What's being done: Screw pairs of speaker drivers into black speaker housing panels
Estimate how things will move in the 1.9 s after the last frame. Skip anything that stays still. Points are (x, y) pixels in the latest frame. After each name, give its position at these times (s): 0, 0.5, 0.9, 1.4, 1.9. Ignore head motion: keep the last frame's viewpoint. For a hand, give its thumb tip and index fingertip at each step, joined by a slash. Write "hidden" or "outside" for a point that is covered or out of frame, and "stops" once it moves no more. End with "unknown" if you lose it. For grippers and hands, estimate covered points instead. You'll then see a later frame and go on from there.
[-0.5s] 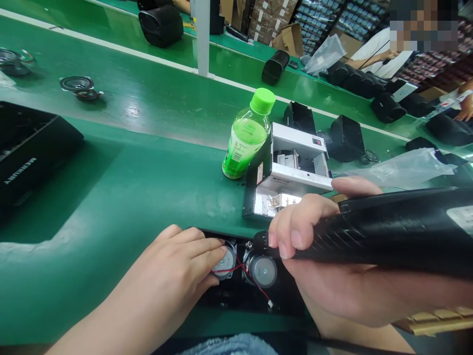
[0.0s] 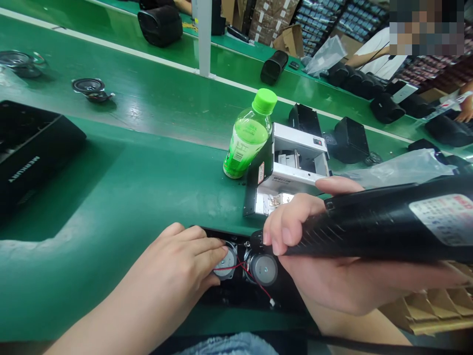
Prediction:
black electric screwdriver: (377, 225) (365, 228) (365, 232) (379, 245) hidden

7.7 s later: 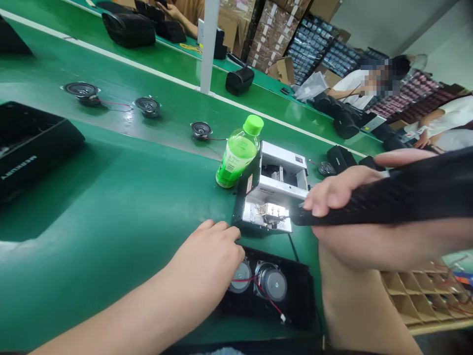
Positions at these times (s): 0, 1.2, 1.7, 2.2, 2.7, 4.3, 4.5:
black electric screwdriver: (399, 195) (376, 168) (390, 165) (394, 166) (380, 160) (291, 216) (286, 215)
left hand: (220, 261)/(230, 268) (216, 299)/(210, 238) (216, 295)/(211, 237) (213, 296)/(210, 236) (211, 296)/(211, 237) (220, 301)/(213, 238) (219, 303)/(212, 239)

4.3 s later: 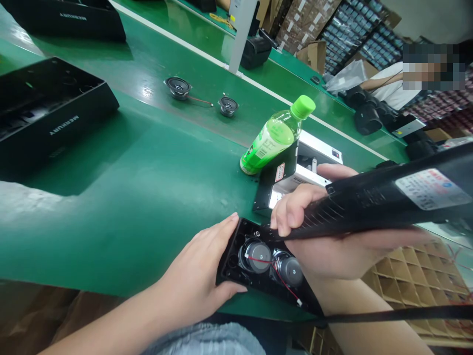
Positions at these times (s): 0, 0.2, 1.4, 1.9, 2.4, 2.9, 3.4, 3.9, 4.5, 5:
black electric screwdriver: (377, 199) (369, 198) hidden (470, 176) (392, 216) (360, 207) (374, 211) outside outside outside
black housing panel with two speaker drivers: (272, 267) (271, 267) (283, 264) (274, 263) stops
left hand: (237, 277)/(238, 218) (235, 279)/(238, 219) (265, 244)/(271, 209) (238, 278)/(237, 214) (253, 292)/(242, 214) (252, 291)/(244, 211) (253, 289)/(242, 212) (250, 287)/(241, 214) (243, 280)/(237, 212) (243, 281)/(240, 214)

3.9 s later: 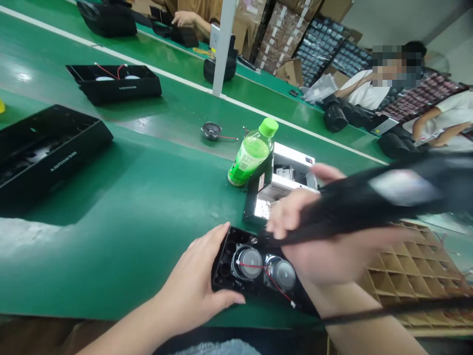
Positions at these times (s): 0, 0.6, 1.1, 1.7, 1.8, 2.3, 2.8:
black electric screwdriver: (373, 202) (394, 186) (402, 190) (393, 169) (389, 171) (397, 192) (327, 247)
left hand: (244, 295)/(230, 225) (238, 290)/(227, 223) (238, 291)/(229, 224) (234, 287)/(227, 224) (235, 287)/(227, 224) (236, 290)/(228, 225) (244, 299)/(232, 223)
right hand: (443, 217)/(319, 168) outside/(355, 153) outside/(394, 150) outside/(350, 153) outside/(348, 152) outside/(349, 166) unknown

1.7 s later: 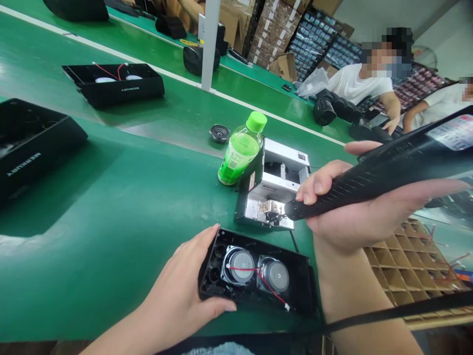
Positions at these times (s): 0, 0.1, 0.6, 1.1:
black electric screwdriver: (388, 166) (384, 168) (393, 192) (315, 268)
left hand: (225, 295)/(216, 228) (226, 294)/(215, 228) (227, 298)/(217, 229) (235, 308)/(220, 228)
right hand: outside/(341, 149) outside/(339, 148) outside/(340, 164) unknown

